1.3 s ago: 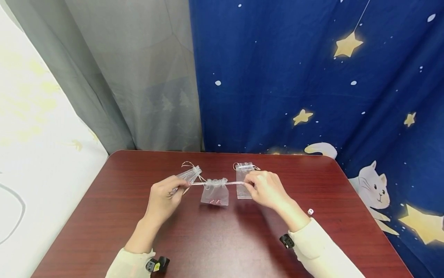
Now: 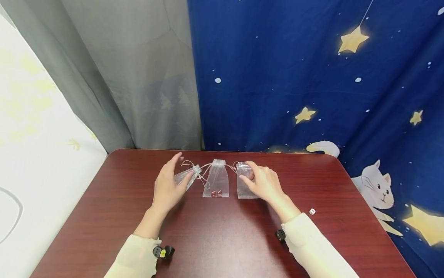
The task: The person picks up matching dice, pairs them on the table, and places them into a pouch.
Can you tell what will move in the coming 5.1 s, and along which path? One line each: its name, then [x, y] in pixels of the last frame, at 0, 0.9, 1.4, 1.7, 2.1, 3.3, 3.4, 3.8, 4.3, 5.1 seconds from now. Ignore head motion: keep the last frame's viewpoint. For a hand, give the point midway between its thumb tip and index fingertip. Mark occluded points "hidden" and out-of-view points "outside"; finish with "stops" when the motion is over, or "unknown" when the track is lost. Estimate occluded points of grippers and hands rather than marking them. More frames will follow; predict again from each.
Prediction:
small white die: hidden hidden hidden hidden [308, 229] [309, 227] [309, 227] [310, 225] [300, 220] [265, 225]
left hand: [184, 164] [226, 193] [244, 208] unknown
right hand: [239, 171] [251, 186] [255, 188] [263, 189] [286, 196] [299, 228] [300, 228] [304, 229] [294, 226] [259, 230]

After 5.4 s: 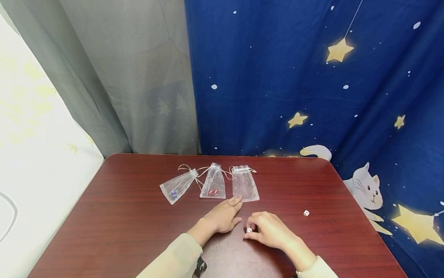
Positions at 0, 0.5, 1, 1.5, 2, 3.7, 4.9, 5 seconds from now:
small white die: [249, 230] [240, 237] stops
right hand: [243, 236] [235, 244] [237, 238] [267, 218] [291, 211] [301, 216] [300, 214] [298, 213]

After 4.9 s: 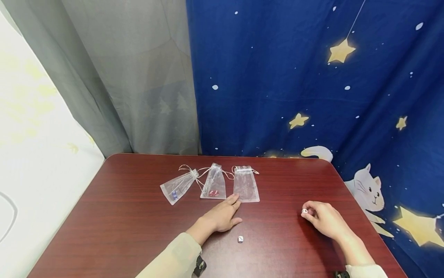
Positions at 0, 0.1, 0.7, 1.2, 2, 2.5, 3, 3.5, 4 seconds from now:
small white die: [305, 212] [304, 211] [292, 215] [277, 222] [259, 238] stops
right hand: [300, 215] [299, 215] [287, 219] [272, 226] [254, 243] [252, 243] [254, 218] [252, 187] [251, 184]

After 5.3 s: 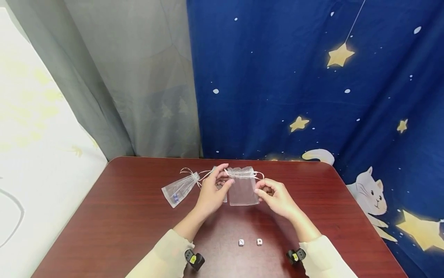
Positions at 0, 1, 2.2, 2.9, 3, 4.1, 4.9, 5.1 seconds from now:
sheer white drawstring pouch: [243, 187] [241, 197] [229, 199] [229, 201] [229, 201] [228, 203] [225, 206] [228, 201]
small white die: [241, 242] [241, 242] [241, 242] [242, 237] [242, 237] [237, 188] [223, 219] [227, 213]
left hand: [228, 173] [228, 190] [214, 190] [215, 192] stops
right hand: [252, 192] [249, 199] [238, 227] [238, 243] [238, 242] [233, 191] [236, 192] [244, 198]

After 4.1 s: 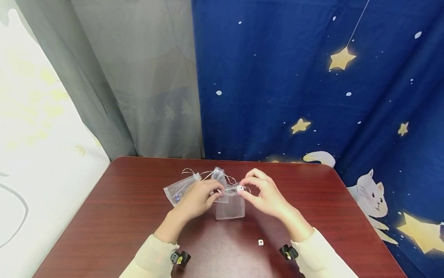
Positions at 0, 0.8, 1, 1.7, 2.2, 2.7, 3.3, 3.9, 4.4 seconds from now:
small white die: [239, 188] [225, 219] [228, 213] [226, 217] stops
small white die: [261, 242] [261, 242] [261, 242] [261, 242] [260, 241] [260, 223] [254, 195] [239, 210] [230, 220]
right hand: [235, 191] [238, 193] [246, 198] [256, 233] [255, 244] [256, 227] [250, 199] [239, 192] [240, 201]

